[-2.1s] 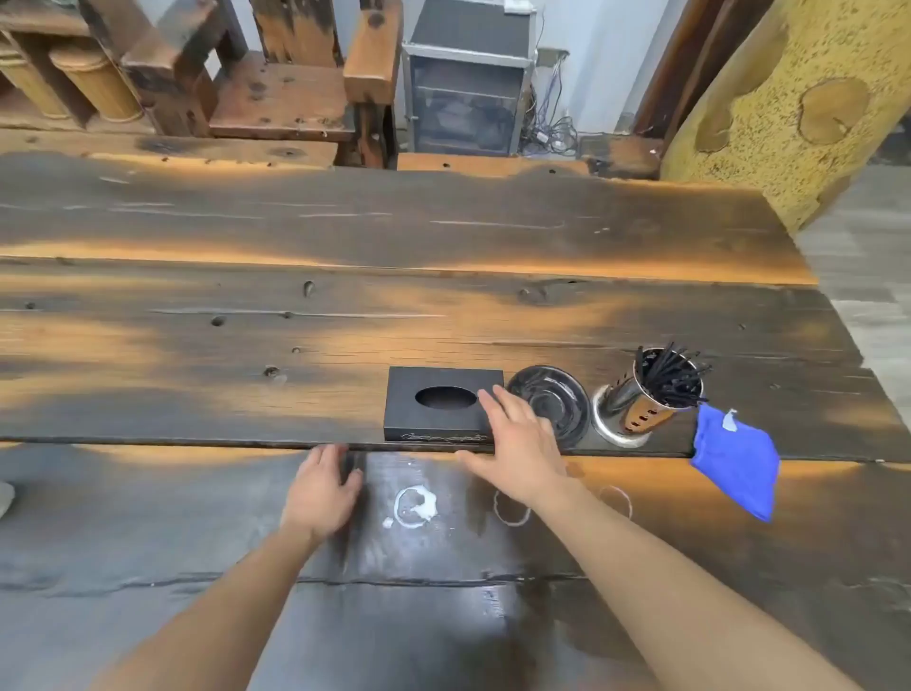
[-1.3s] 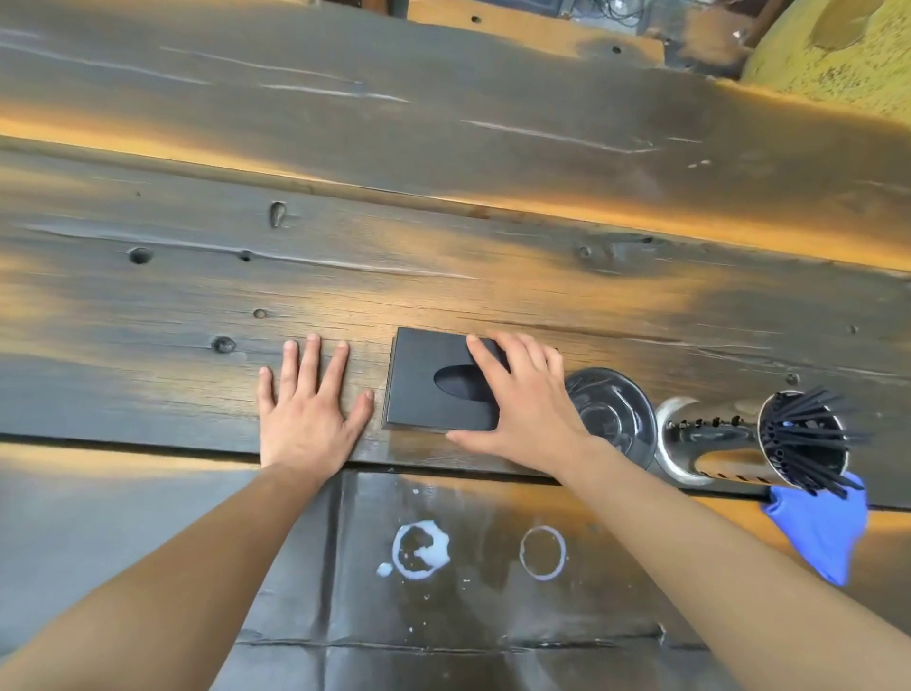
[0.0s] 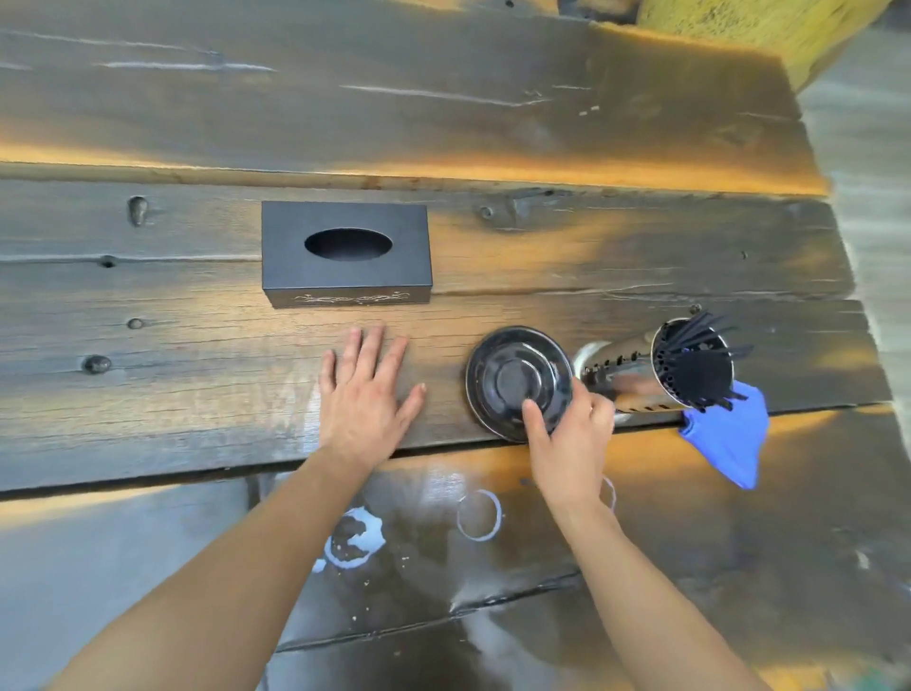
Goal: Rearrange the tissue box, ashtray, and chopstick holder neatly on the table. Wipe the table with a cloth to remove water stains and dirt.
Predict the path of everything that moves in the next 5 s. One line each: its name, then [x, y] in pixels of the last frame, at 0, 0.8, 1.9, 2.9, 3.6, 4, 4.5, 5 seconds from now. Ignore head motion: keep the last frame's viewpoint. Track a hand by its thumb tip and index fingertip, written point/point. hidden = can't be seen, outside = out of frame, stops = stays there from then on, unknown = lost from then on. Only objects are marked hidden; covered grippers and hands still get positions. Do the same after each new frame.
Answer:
round black ashtray: [520, 383] [509, 329] [492, 254] stops
steel chopstick holder with black sticks: [648, 372] [648, 372] [648, 372] [642, 305] [612, 231] stops
blue cleaning cloth: [729, 432] [729, 432] [729, 432] [729, 432] [729, 432] [729, 432] [724, 417] [658, 439]
left hand: [421, 383]/[399, 337] [440, 373]/[415, 326] stops
right hand: [528, 405]/[572, 385] [548, 364]/[565, 340] [546, 389]/[566, 391] [589, 325]/[633, 330] [559, 259]/[628, 248] [658, 353]/[704, 348] [692, 392]/[713, 380] [659, 436]/[658, 426]

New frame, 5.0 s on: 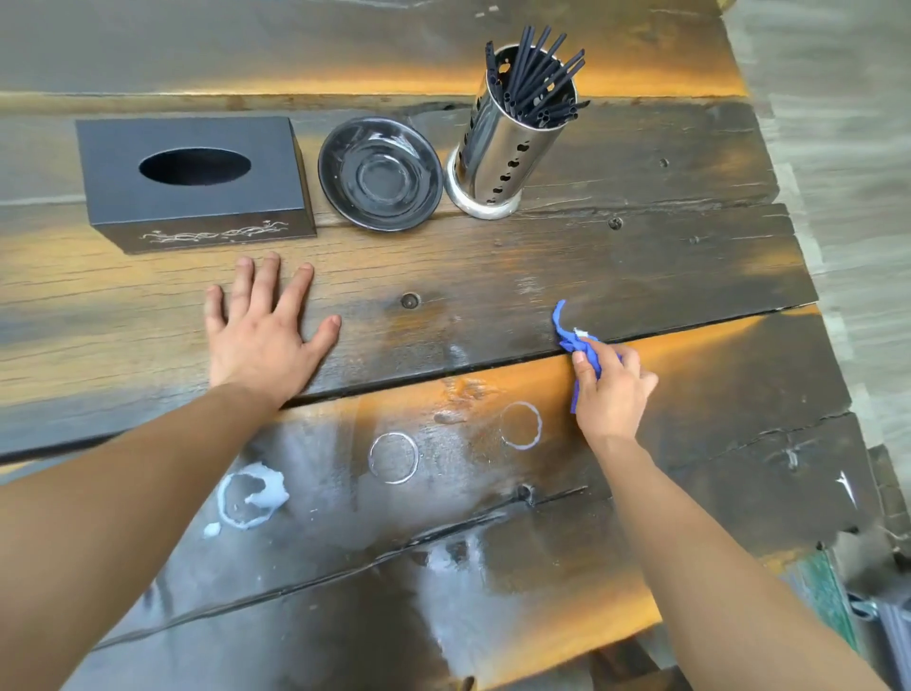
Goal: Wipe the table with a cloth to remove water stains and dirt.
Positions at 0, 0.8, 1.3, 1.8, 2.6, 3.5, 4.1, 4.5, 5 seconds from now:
blue cleaning cloth: [585, 360] [238, 382] [226, 389] [225, 511] [294, 689] [377, 423] [356, 582] [453, 583] [615, 386]
left hand: [334, 315]/[303, 268] [87, 555]/[45, 510] [86, 553]/[38, 510] [87, 552]/[36, 511] [119, 560]/[82, 514] [217, 544]/[173, 499] [219, 544]/[174, 500] [302, 535]/[264, 490] [307, 531]/[264, 488]
right hand: [583, 356]/[584, 347] [220, 383]/[212, 352] [180, 417]/[161, 373] [183, 570]/[154, 525] [266, 677]/[239, 674] [340, 466]/[330, 413] [324, 648]/[306, 605] [443, 599]/[422, 587] [595, 394]/[600, 364]

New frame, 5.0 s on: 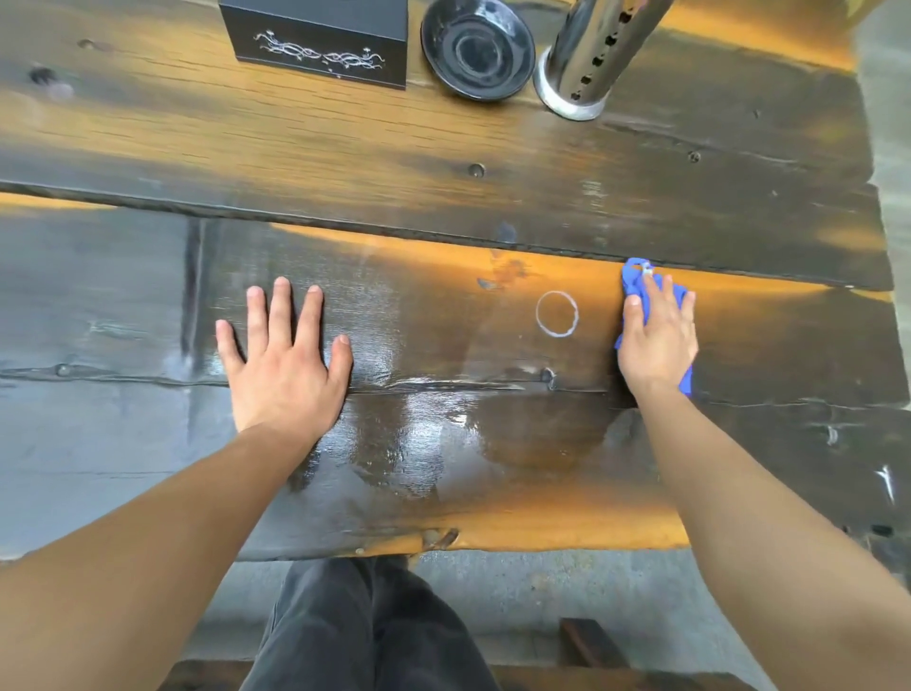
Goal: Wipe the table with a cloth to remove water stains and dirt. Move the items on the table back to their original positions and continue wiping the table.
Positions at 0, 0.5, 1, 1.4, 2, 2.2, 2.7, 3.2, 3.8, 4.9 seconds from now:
black tissue box: [316, 26] [316, 26] [316, 26] [316, 26] [316, 26] [316, 26] [316, 26] [316, 26] [317, 11] [323, 144]
blue cleaning cloth: [656, 316] [508, 320] [528, 375] [677, 394] [709, 416] [689, 394] stops
left hand: [335, 337]/[306, 289] [336, 336]/[306, 289] [336, 338]/[304, 290] [337, 338]/[306, 291] [331, 336]/[313, 288] [319, 333]/[310, 291] [250, 239]/[245, 251] [199, 158]/[158, 103] stops
right hand: [637, 300]/[647, 279] [471, 322]/[478, 282] [491, 386]/[493, 342] [650, 383]/[660, 355] [645, 384]/[682, 353] [584, 369]/[614, 338] [423, 192]/[449, 147] [276, 11]/outside [275, 40]/outside [286, 192]/[317, 90]

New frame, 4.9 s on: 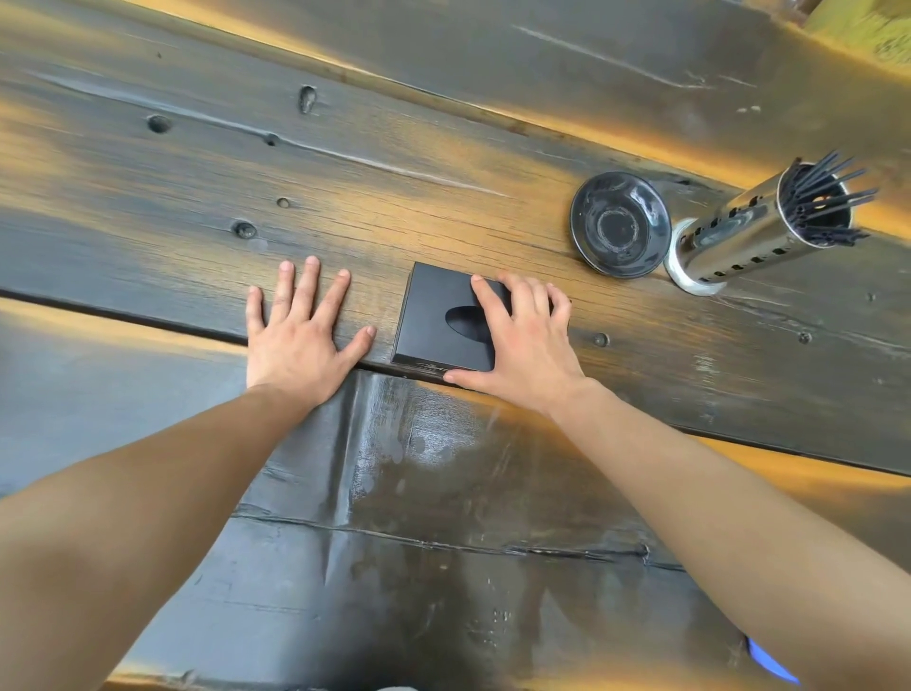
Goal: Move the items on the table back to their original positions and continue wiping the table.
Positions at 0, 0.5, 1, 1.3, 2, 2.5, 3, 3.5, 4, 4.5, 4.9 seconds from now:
round black ashtray: [621, 224] [621, 224] [621, 224] [620, 224] [618, 294] [608, 349] stops
steel chopstick holder with black sticks: [757, 229] [757, 229] [757, 229] [757, 229] [757, 229] [757, 229] [757, 229] [754, 228] [766, 247] [761, 339] [739, 362]
left hand: [369, 324]/[339, 268] [371, 375]/[330, 339] [535, 430]/[463, 399] stops
right hand: [446, 375]/[483, 279] [491, 347]/[534, 270] [630, 277]/[651, 274] [643, 266]/[656, 264] [650, 339]/[659, 323] [648, 387]/[655, 368] [650, 378]/[669, 365] [716, 260]/[795, 241] [741, 272]/[803, 261] [743, 368]/[806, 351] [726, 398]/[774, 381]

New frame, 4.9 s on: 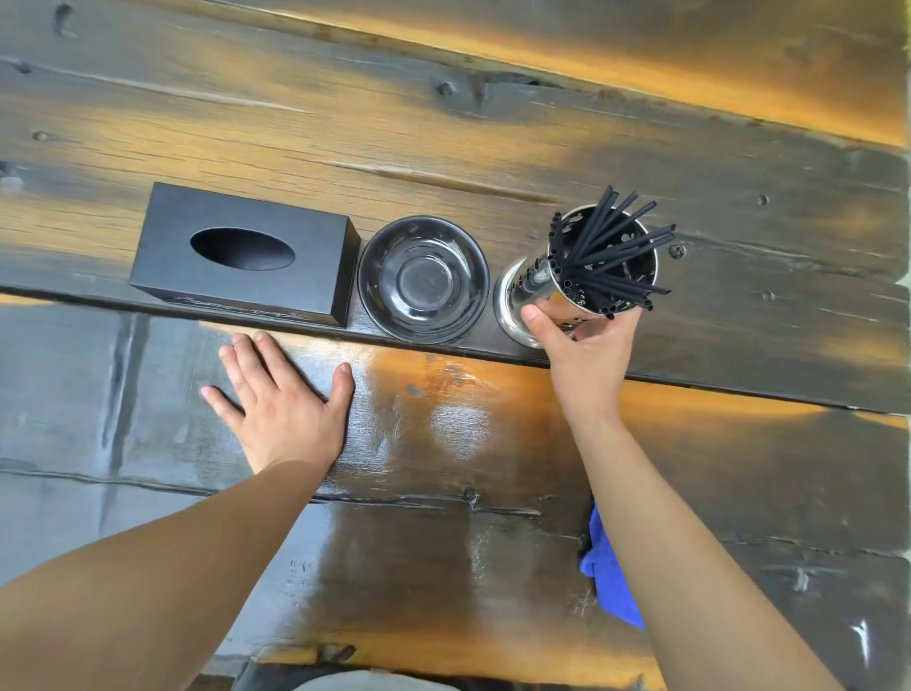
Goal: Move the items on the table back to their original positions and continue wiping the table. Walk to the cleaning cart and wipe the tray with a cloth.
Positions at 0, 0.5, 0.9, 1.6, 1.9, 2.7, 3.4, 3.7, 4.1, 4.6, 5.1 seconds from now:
steel chopstick holder with black sticks: [575, 279] [570, 283] [553, 281] [553, 281] [553, 281] [553, 281] hidden hidden hidden hidden hidden
blue cleaning cloth: [609, 573] [609, 573] [609, 573] [627, 566] [602, 625] outside outside outside outside outside outside
left hand: [337, 365]/[251, 338] [337, 364]/[252, 338] [337, 365]/[252, 340] [338, 371]/[254, 343] [322, 391]/[260, 345] outside outside outside outside outside outside
right hand: [530, 315]/[585, 291] [527, 327]/[583, 304] [567, 378]/[648, 338] [589, 535]/[611, 517] [584, 596]/[594, 578] outside outside outside outside outside outside

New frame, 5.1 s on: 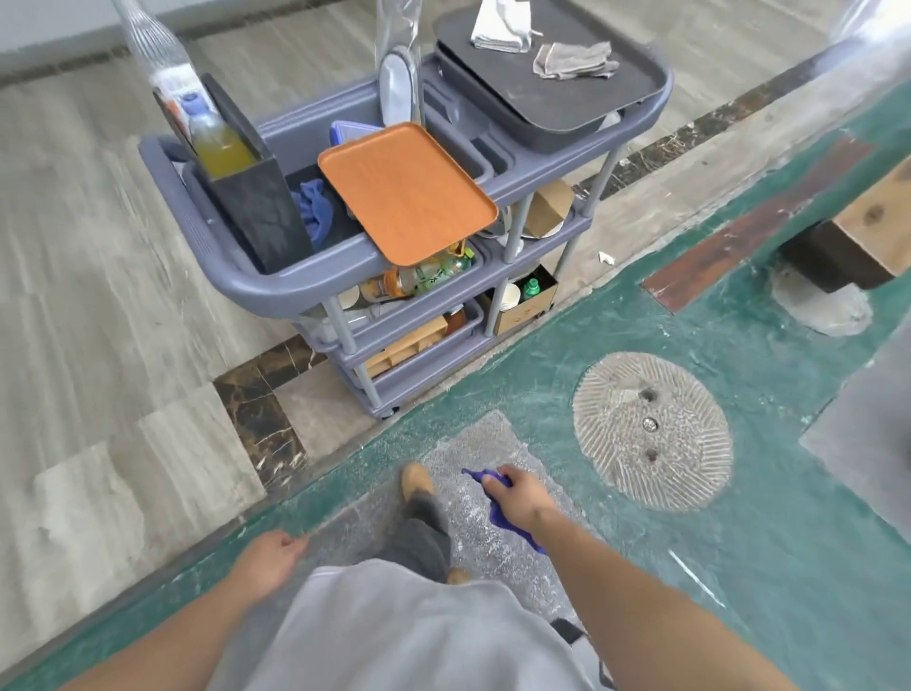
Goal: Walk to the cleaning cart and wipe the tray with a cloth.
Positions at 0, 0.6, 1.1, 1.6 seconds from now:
blue cleaning cloth: [503, 510] [536, 375] [561, 277] [423, 142]
left hand: [298, 543]/[281, 566] [374, 341]/[378, 348] [371, 265]/[351, 256] [374, 251]/[354, 253]
right hand: [486, 480]/[494, 496] [517, 358]/[521, 369] [548, 264]/[548, 272] [423, 144]/[411, 136]

